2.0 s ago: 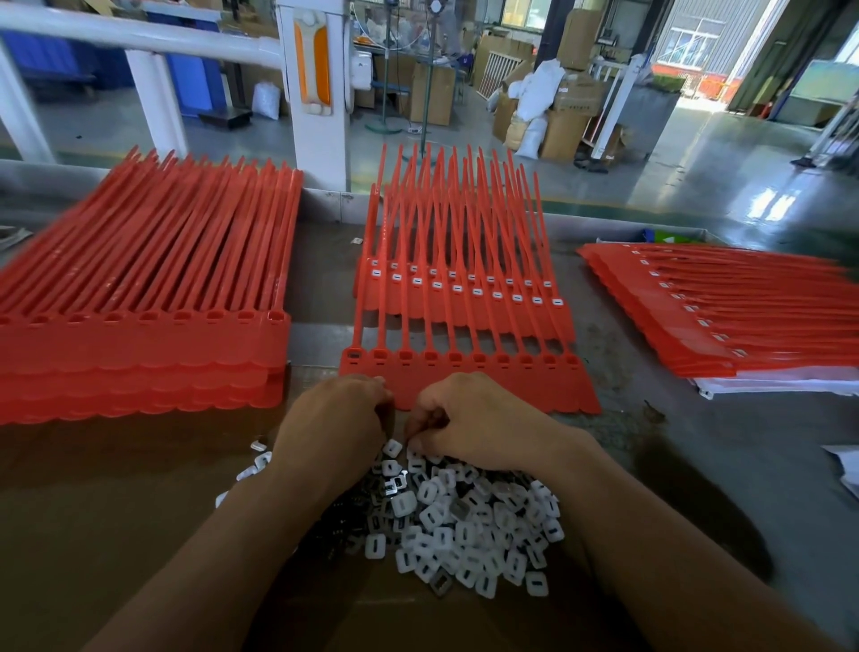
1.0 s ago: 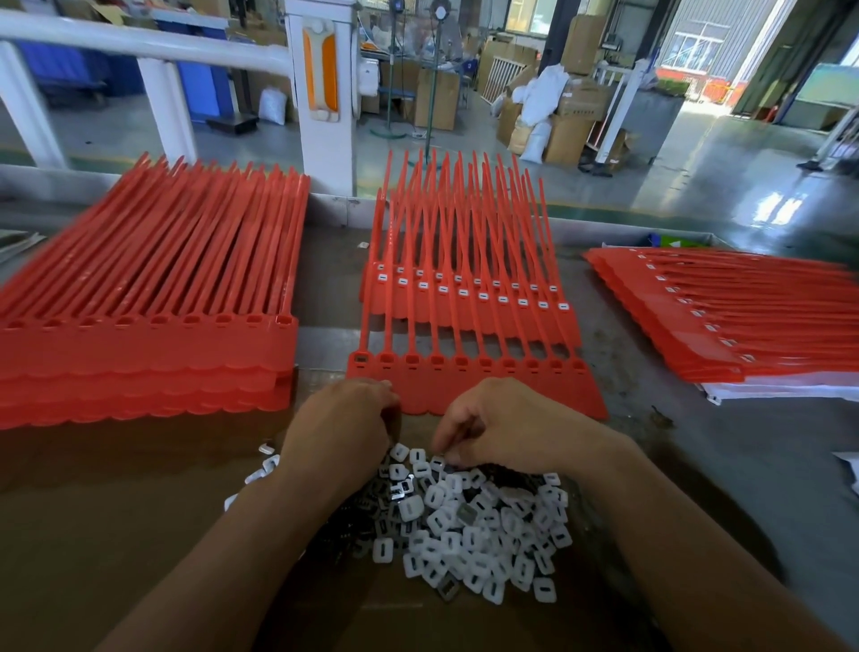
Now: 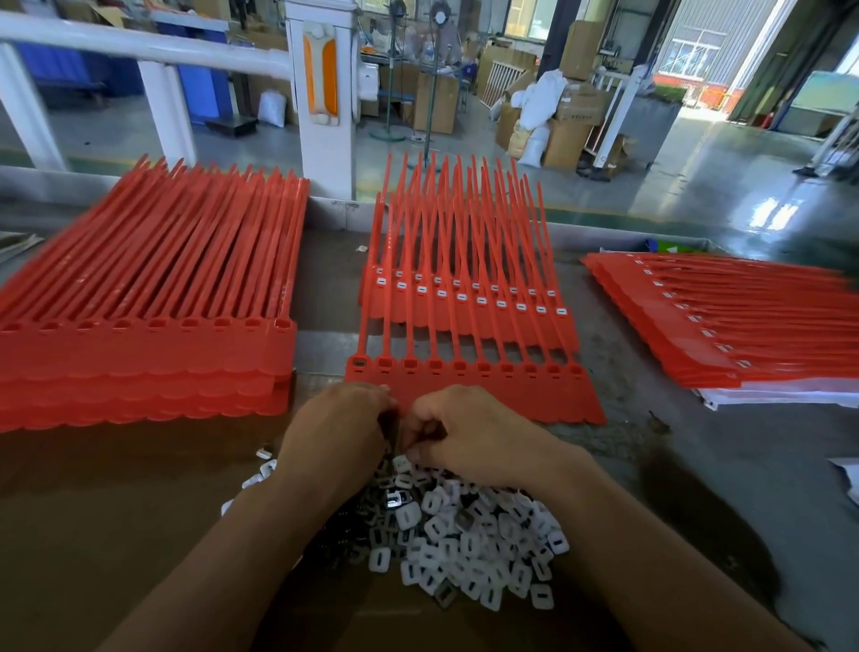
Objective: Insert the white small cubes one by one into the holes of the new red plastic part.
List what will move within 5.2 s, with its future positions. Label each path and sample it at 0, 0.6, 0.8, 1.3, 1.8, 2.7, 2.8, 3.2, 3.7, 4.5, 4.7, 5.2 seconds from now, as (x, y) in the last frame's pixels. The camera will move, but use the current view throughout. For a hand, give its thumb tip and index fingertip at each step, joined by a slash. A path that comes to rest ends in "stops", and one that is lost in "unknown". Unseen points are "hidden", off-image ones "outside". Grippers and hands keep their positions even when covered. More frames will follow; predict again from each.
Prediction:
small metal insert: hidden hidden hidden (399, 451) (405, 358) (386, 364) stops
left hand: (369, 407)/(409, 383) (362, 409)/(398, 386) (362, 412)/(400, 388) (360, 413)/(404, 387) (387, 411)/(405, 403) (378, 408)/(405, 397) (378, 408)/(407, 395) (378, 404)/(408, 393) (376, 401)/(401, 383) stops
right hand: (400, 449)/(395, 448) (352, 485)/(366, 451) (364, 466)/(370, 462) (387, 452)/(393, 450) (411, 353)/(401, 364) (390, 351)/(384, 355) (390, 351)/(384, 353) (410, 395)/(404, 390) (476, 453)/(462, 444) (470, 455)/(459, 461) (465, 450)/(468, 462) (476, 483)/(468, 473)

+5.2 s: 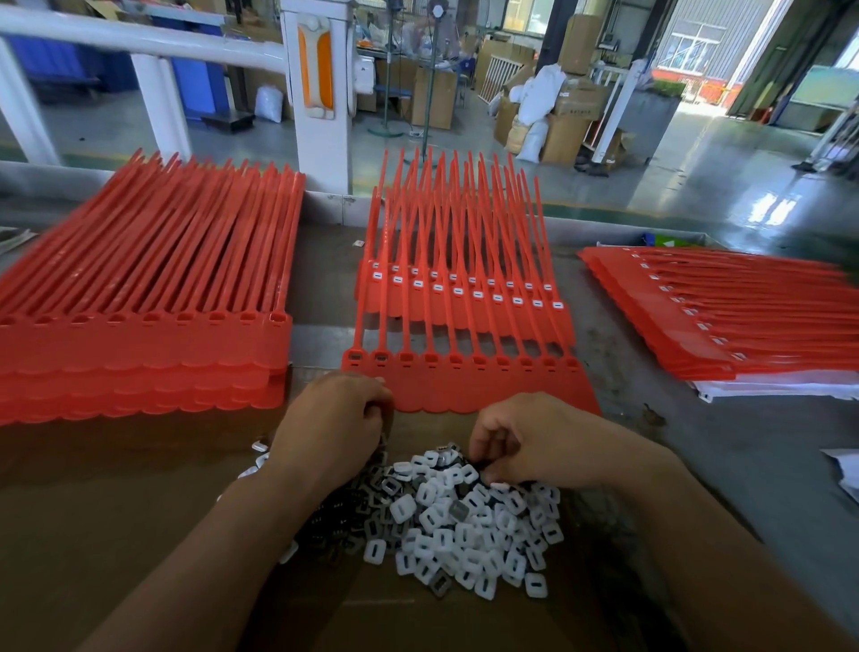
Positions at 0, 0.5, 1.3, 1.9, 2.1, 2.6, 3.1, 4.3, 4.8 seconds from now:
small metal insert: hidden (480, 458) (470, 432) (408, 354) stops
left hand: (370, 392)/(397, 374) (370, 394)/(397, 376) (369, 393)/(396, 375) (369, 398)/(396, 392) (369, 397)/(398, 388) (369, 397)/(398, 385) (368, 397)/(397, 393) (386, 378)/(395, 393) (387, 382)/(396, 393)
right hand: (471, 474)/(463, 464) (472, 452)/(462, 459) (463, 429)/(462, 438) (406, 344)/(399, 352) (406, 347)/(398, 350) (416, 339)/(404, 338) (409, 343)/(408, 352) (417, 356)/(396, 346) (422, 361)/(407, 343)

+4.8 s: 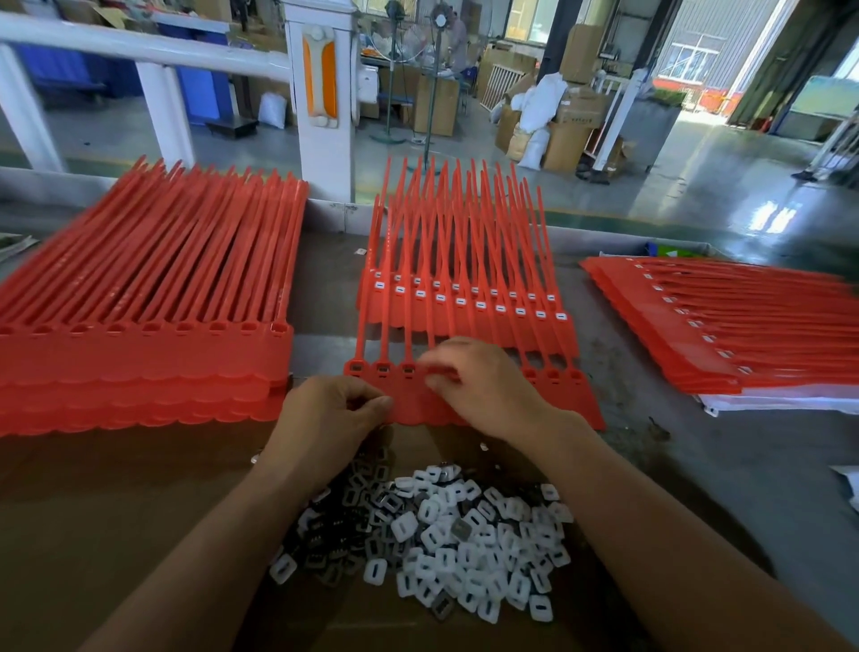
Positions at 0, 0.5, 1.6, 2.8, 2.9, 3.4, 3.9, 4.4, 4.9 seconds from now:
small metal insert: hidden (451, 460) (457, 404) (431, 369) stops
left hand: (389, 394)/(398, 406) (389, 370)/(393, 404) (382, 384)/(392, 392) stops
right hand: (424, 373)/(409, 354) (456, 462)/(438, 452) (450, 402)/(437, 405) (450, 370)/(422, 358) (456, 375)/(422, 355) (454, 372)/(427, 352) (445, 450)/(435, 445) (445, 461)/(431, 457) (461, 497)/(463, 486)

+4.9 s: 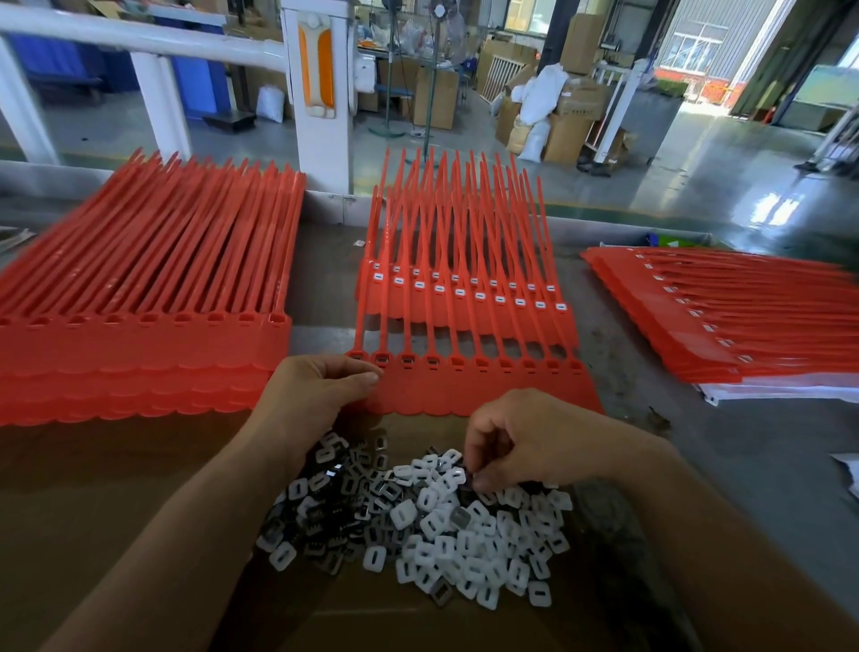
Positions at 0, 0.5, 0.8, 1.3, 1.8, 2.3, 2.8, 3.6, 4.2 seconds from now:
small white plastic cube: (472, 480) (479, 420) (474, 361) (458, 359) (442, 395) hidden hidden (440, 436) (440, 436)
small metal insert: hidden hidden hidden hidden hidden hidden (431, 454) (450, 385) (457, 357)
right hand: (460, 486)/(462, 474) (466, 425)/(475, 416) (466, 363)/(466, 355) (455, 347)/(444, 348) (431, 390)/(428, 390) (426, 451)/(413, 443) (424, 450)/(415, 441) (446, 380)/(443, 388) (455, 348)/(449, 350)

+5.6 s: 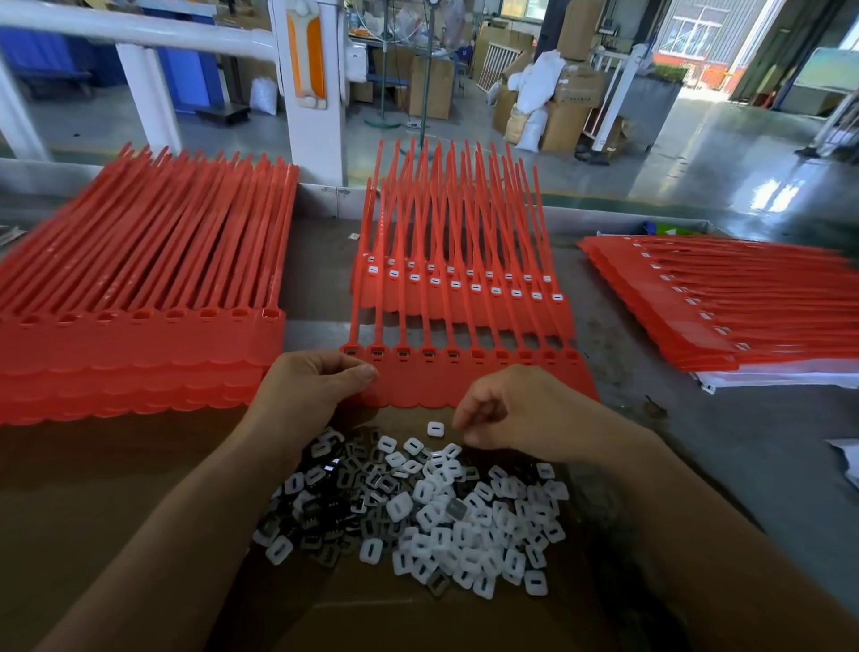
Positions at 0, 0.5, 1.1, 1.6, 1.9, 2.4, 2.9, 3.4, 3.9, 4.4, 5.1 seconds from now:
small metal insert: hidden (459, 445) (483, 347) (478, 353) stops
small metal insert: hidden hidden hidden hidden hidden hidden hidden (467, 459) (480, 423) (517, 352) (500, 352)
right hand: (452, 439)/(447, 435) (450, 449)/(453, 441) (479, 339)/(481, 344) (479, 342)/(472, 351) (477, 343)/(472, 350) (474, 344)/(470, 342) (477, 442)/(466, 431) (454, 457)/(461, 454) (472, 421)/(469, 423) (511, 358)/(509, 343) (498, 348)/(494, 346)

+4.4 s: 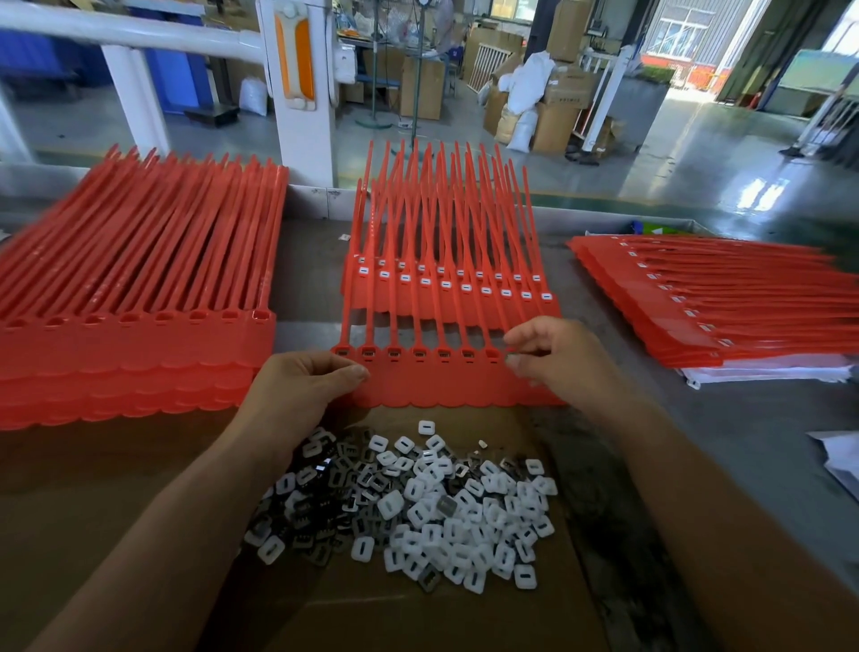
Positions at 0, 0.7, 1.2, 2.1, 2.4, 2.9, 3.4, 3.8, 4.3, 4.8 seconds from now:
small metal insert: hidden hidden hidden hidden hidden (500, 461) (500, 441) (528, 346) (514, 352) (514, 354)
right hand: (501, 357)/(499, 342) (488, 347)/(484, 345) (486, 347)/(480, 348) (495, 345)/(486, 342) (495, 415)/(496, 408) (493, 464)/(494, 458) (494, 438)/(491, 437) (524, 349)/(527, 346) (513, 345)/(508, 351) (513, 349)/(513, 347)

